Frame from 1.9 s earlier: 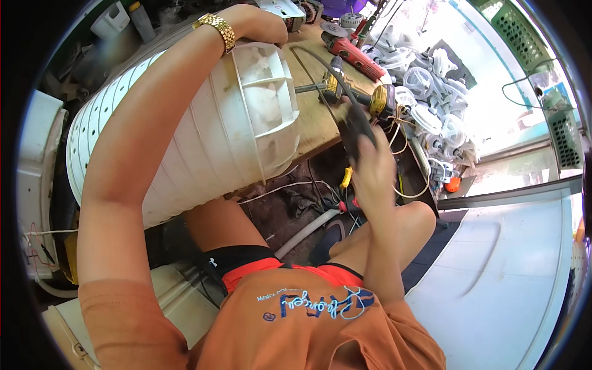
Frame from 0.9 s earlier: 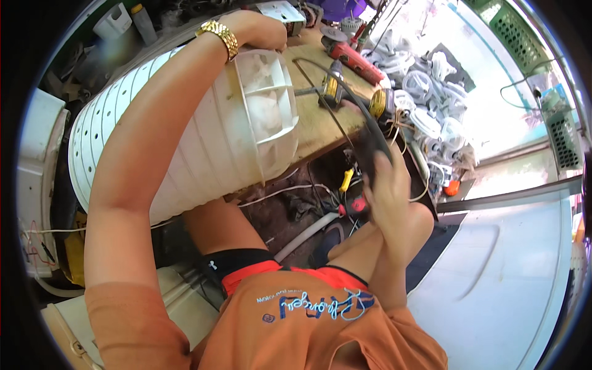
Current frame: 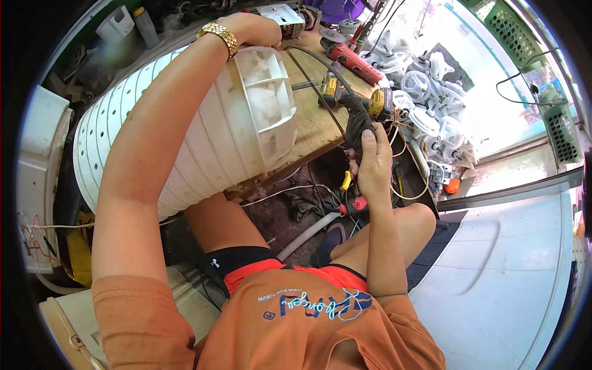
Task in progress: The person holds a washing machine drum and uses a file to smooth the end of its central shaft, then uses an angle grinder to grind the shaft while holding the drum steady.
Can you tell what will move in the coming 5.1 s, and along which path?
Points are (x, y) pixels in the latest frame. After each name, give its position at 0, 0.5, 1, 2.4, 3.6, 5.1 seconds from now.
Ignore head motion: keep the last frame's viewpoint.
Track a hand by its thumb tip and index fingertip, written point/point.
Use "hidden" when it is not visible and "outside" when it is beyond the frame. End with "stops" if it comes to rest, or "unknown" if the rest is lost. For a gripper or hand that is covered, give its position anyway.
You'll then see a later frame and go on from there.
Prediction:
black-handled hacksaw: (336, 94) (342, 103) (342, 104) (330, 94) (315, 73) (324, 81)
left hand: (274, 42)/(266, 46) (276, 46)/(263, 46) (273, 54)/(262, 53) (267, 46)/(259, 50) (274, 48)/(270, 57) (279, 53)/(274, 59)
right hand: (367, 129)/(355, 134) (374, 143)/(366, 145) (377, 141)/(367, 142) (365, 120)/(362, 123) (345, 104)/(340, 71) (351, 105)/(347, 71)

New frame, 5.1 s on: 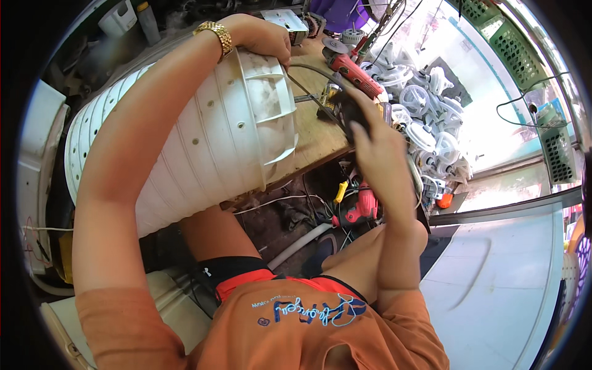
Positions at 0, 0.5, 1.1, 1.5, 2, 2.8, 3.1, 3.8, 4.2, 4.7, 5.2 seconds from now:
white perforated washing machine drum: (187, 141) (184, 142) (182, 141) (179, 142) (183, 138) (185, 134) (184, 136) (188, 136) (172, 128) (168, 133) (192, 117)
black-handled hacksaw: (329, 97) (336, 101) (331, 102) (336, 102) (318, 86) (318, 87) (319, 91) (318, 83) (329, 118) (286, 85) (286, 85)
left hand: (284, 63)/(279, 68) (287, 61)/(280, 67) (284, 62)/(277, 67) (281, 61)/(275, 66) (286, 63)/(281, 65) (276, 56)/(270, 61) (275, 55)/(270, 60) (281, 54)/(273, 55) (253, 40)/(242, 42) (225, 58)/(227, 32) (258, 28)/(252, 24)
right hand: (356, 125)/(355, 90) (365, 127)/(365, 90) (367, 130)/(369, 93) (364, 129)/(366, 92) (343, 117)/(348, 83) (346, 131)/(357, 101) (347, 141)/(356, 109) (344, 124)/(351, 94) (339, 138)/(344, 120) (332, 105)/(335, 90) (351, 80)/(357, 63)

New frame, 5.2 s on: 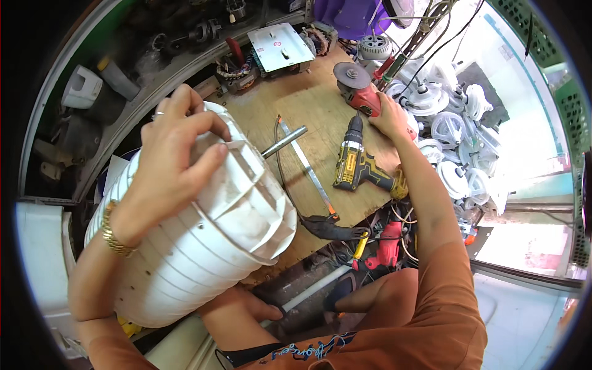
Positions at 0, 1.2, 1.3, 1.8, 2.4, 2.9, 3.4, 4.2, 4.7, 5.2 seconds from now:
red angle grinder: (366, 99) (463, 135) (461, 139) (426, 179) (393, 174) (400, 174) (419, 195) (399, 226) (373, 206) (376, 223)
yellowish power cord: (403, 211) (403, 211) (403, 211) (403, 211) (403, 211) (403, 211) (403, 211) (403, 211) (403, 211) (364, 288)
left hand: (216, 160)/(207, 144) (422, 364)/(383, 237) (407, 360)/(369, 237) (380, 328)/(342, 275) (355, 302)/(331, 285) (350, 305)/(328, 288) (350, 324)/(336, 288) (390, 312)/(372, 272) (382, 294)/(357, 261) (388, 352)/(348, 297)
right hand: (368, 118)/(375, 93) (504, 144)/(406, 117) (506, 148)/(406, 126) (443, 181)/(394, 173) (389, 176)/(386, 167) (390, 177)/(392, 166) (394, 207)/(395, 188) (405, 255)/(386, 234) (381, 277)/(374, 294) (382, 293)/(374, 293)

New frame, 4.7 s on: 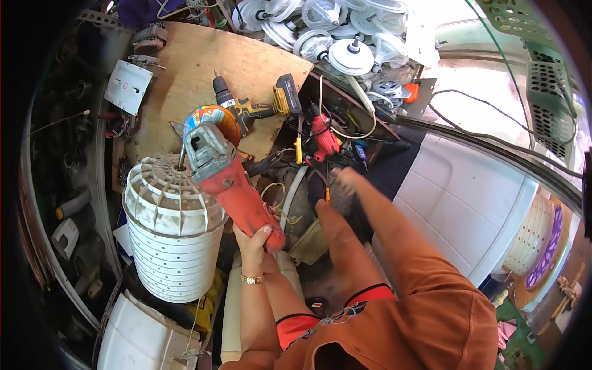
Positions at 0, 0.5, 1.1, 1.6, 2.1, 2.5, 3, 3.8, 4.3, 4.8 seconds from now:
red angle grinder: (229, 185) (209, 225) (166, 174) (138, 257) (103, 317) (110, 309) (69, 315) (140, 285) (167, 254) (166, 256)
yellowish power cord: (275, 203) (304, 195) (321, 190) (281, 239) (265, 239) (226, 272) (294, 231) (238, 339) (230, 292) (265, 279)
left hand: (268, 228)/(257, 204) (251, 276)/(245, 241) (213, 217)/(192, 193) (200, 345)/(207, 274) outside/(165, 322) outside/(165, 321) (97, 349)/(88, 314) (200, 365)/(193, 293) (215, 324)/(213, 266) (227, 329)/(218, 263)
right hand: (329, 169)/(333, 183) (313, 198)/(309, 199) (364, 193)/(348, 202) (333, 225)/(308, 240) (342, 187)/(320, 177) (328, 220)/(315, 224) (476, 167)/(474, 170) (225, 308)/(217, 306) (237, 295)/(235, 290) (340, 173)/(329, 183)

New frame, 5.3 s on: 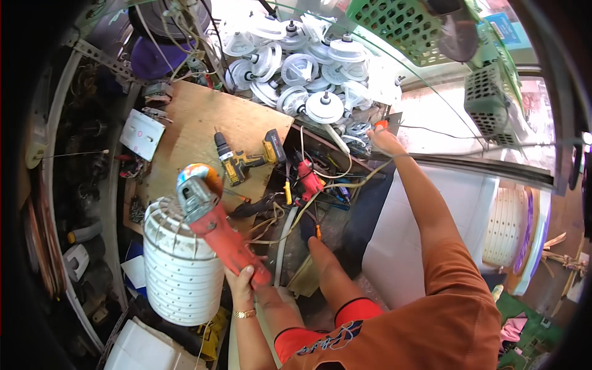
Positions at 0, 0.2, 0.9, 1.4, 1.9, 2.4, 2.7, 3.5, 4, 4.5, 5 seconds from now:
red angle grinder: (218, 231) (221, 224) (216, 197) (218, 191) (259, 185) (240, 194) (234, 195) (240, 199) (244, 198) (251, 201) (252, 201)
yellowish power cord: (310, 199) (307, 157) (296, 155) (151, 287) stops
left hand: (250, 268)/(236, 247) (251, 256)/(235, 242) (245, 224)/(235, 210) (254, 221)/(237, 209) (288, 241)/(262, 221) (259, 254)/(247, 250) (254, 256)/(247, 252) (160, 302)/(159, 310) (165, 302)/(156, 305) (172, 305)/(160, 308) (171, 306)/(162, 309)
right hand: (362, 133)/(368, 133) (353, 123)/(361, 126) (345, 134)/(347, 130) (331, 142)/(332, 137) (260, 215)/(249, 190) (231, 195)/(233, 177) (223, 210)/(229, 186) (243, 224)/(247, 193) (250, 219)/(253, 190) (257, 222)/(260, 193) (257, 220)/(261, 191)

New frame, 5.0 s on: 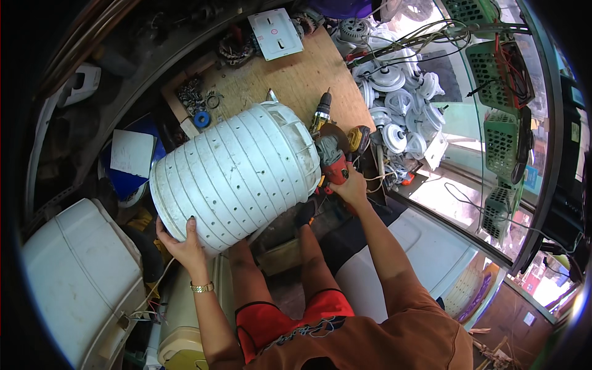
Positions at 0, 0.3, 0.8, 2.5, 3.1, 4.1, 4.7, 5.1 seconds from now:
left hand: (190, 218)/(163, 216) (193, 220)/(163, 217) (193, 221)/(164, 218) (198, 225)/(165, 222) (199, 227)/(167, 223) (198, 227)/(167, 222) (185, 214)/(159, 212) (186, 213)/(160, 211)

